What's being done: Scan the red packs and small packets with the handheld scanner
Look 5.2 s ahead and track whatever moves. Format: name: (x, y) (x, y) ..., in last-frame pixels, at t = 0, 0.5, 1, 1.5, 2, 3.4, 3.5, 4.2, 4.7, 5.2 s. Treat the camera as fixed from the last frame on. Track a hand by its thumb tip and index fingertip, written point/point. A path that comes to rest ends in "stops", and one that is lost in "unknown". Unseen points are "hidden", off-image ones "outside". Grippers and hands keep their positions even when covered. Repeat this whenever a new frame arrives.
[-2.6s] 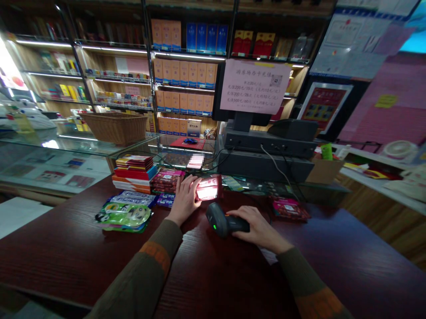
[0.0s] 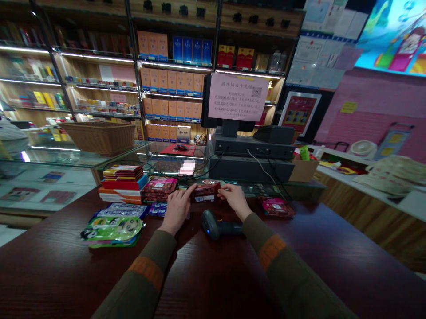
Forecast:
red and pink snack pack: (206, 191) (211, 193) (225, 193) (248, 193) (270, 198) (275, 203) (274, 203) (274, 203) (278, 205) (278, 205)
left hand: (188, 200)/(194, 185) (194, 198)/(197, 197) (211, 194)/(214, 195) (238, 192)/(240, 194) (261, 196)/(262, 200) (265, 202)/(268, 206) (265, 203)/(268, 206) (252, 198)/(255, 201) (226, 195)/(231, 196) (200, 196)/(206, 197)
right hand: (218, 190)/(218, 192) (225, 194)/(225, 193) (245, 192)/(238, 192) (266, 200)/(262, 194) (289, 206)/(284, 199) unknown

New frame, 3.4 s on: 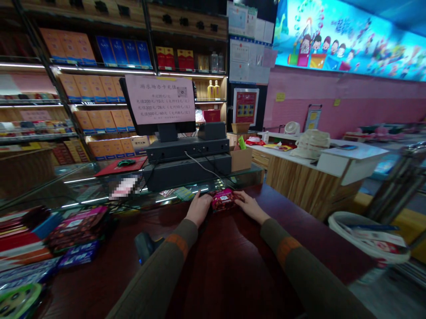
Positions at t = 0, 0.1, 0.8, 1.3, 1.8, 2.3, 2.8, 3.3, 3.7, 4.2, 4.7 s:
red and pink snack pack: (80, 222) (80, 222) (80, 222) (80, 222) (80, 222) (80, 222) (80, 222) (80, 222) (78, 223) (79, 224) (99, 223)
left hand: (209, 202)/(214, 204) (209, 202)/(214, 204) (192, 203)/(197, 205) (160, 210)/(168, 209) (127, 222)/(138, 219) (102, 231)/(113, 226) (73, 235)/(85, 229) (59, 238)/(62, 228) (60, 234)/(55, 230) (66, 234)/(59, 229) (71, 249)/(77, 227)

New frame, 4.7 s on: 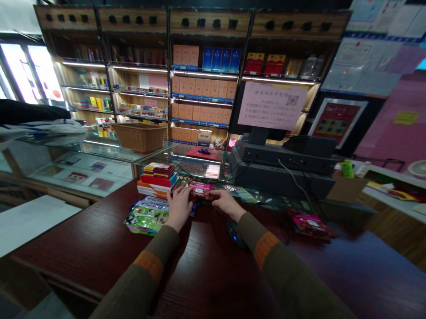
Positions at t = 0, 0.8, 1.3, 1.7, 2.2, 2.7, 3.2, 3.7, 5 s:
red and pink snack pack: (201, 191) (228, 195) (237, 201) (238, 203) (237, 205) (235, 203) (233, 201) (233, 200) (224, 196)
left hand: (190, 201)/(193, 188) (215, 203)/(221, 195) (224, 203)/(228, 195) (225, 202)/(229, 193) (222, 203)/(229, 195) (222, 213)/(226, 189) (225, 211)/(225, 188) (227, 211)/(225, 189) (219, 205)/(217, 185)
right hand: (213, 205)/(205, 194) (241, 205)/(237, 197) (251, 205)/(249, 205) (253, 203)/(252, 206) (250, 204)/(249, 207) (246, 197)/(246, 203) (246, 193)/(244, 199) (246, 193)/(244, 195) (254, 246)/(247, 228)

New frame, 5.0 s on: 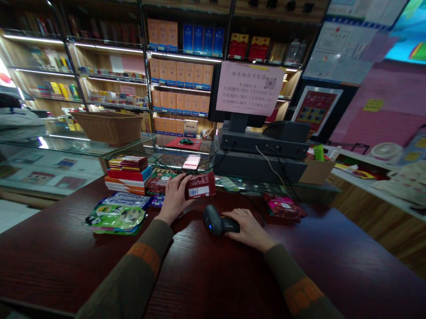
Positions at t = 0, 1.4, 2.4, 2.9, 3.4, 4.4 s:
right hand: (228, 233)/(222, 217) (234, 235)/(227, 215) (227, 235)/(223, 216) (234, 199)/(231, 194) (220, 185)/(218, 182) (221, 182)/(219, 186)

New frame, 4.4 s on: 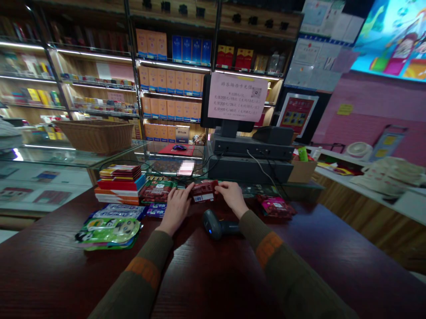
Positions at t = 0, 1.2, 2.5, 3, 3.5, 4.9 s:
red and pink snack pack: (204, 191) (239, 194) (286, 201) (284, 202) (284, 203) (276, 204)
left hand: (190, 199)/(193, 184) (219, 198)/(223, 198) (266, 206)/(274, 207) (266, 208)/(273, 207) (266, 205)/(272, 204) (234, 194)/(239, 193)
right hand: (216, 187)/(214, 191) (252, 197)/(247, 192) (295, 203)/(288, 199) (293, 205)/(286, 200) (293, 206)/(286, 201) (267, 195)/(259, 190)

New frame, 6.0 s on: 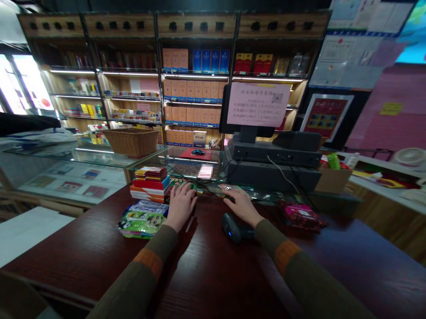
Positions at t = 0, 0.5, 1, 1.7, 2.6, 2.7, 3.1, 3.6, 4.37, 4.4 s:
red and green snack pack: (183, 185) (183, 185) (183, 190) (189, 193) (201, 192) (204, 191) (220, 190) (230, 197) stops
left hand: (196, 197)/(196, 193) (185, 197)/(184, 191) (183, 197)/(179, 189) (175, 202)/(182, 192) (187, 196)/(190, 197) (190, 194)/(192, 195) (206, 192)/(207, 190) (217, 194)/(216, 191) (223, 207)/(222, 185) (222, 207)/(222, 184)
right hand: (225, 199)/(221, 192) (204, 200)/(199, 193) unknown

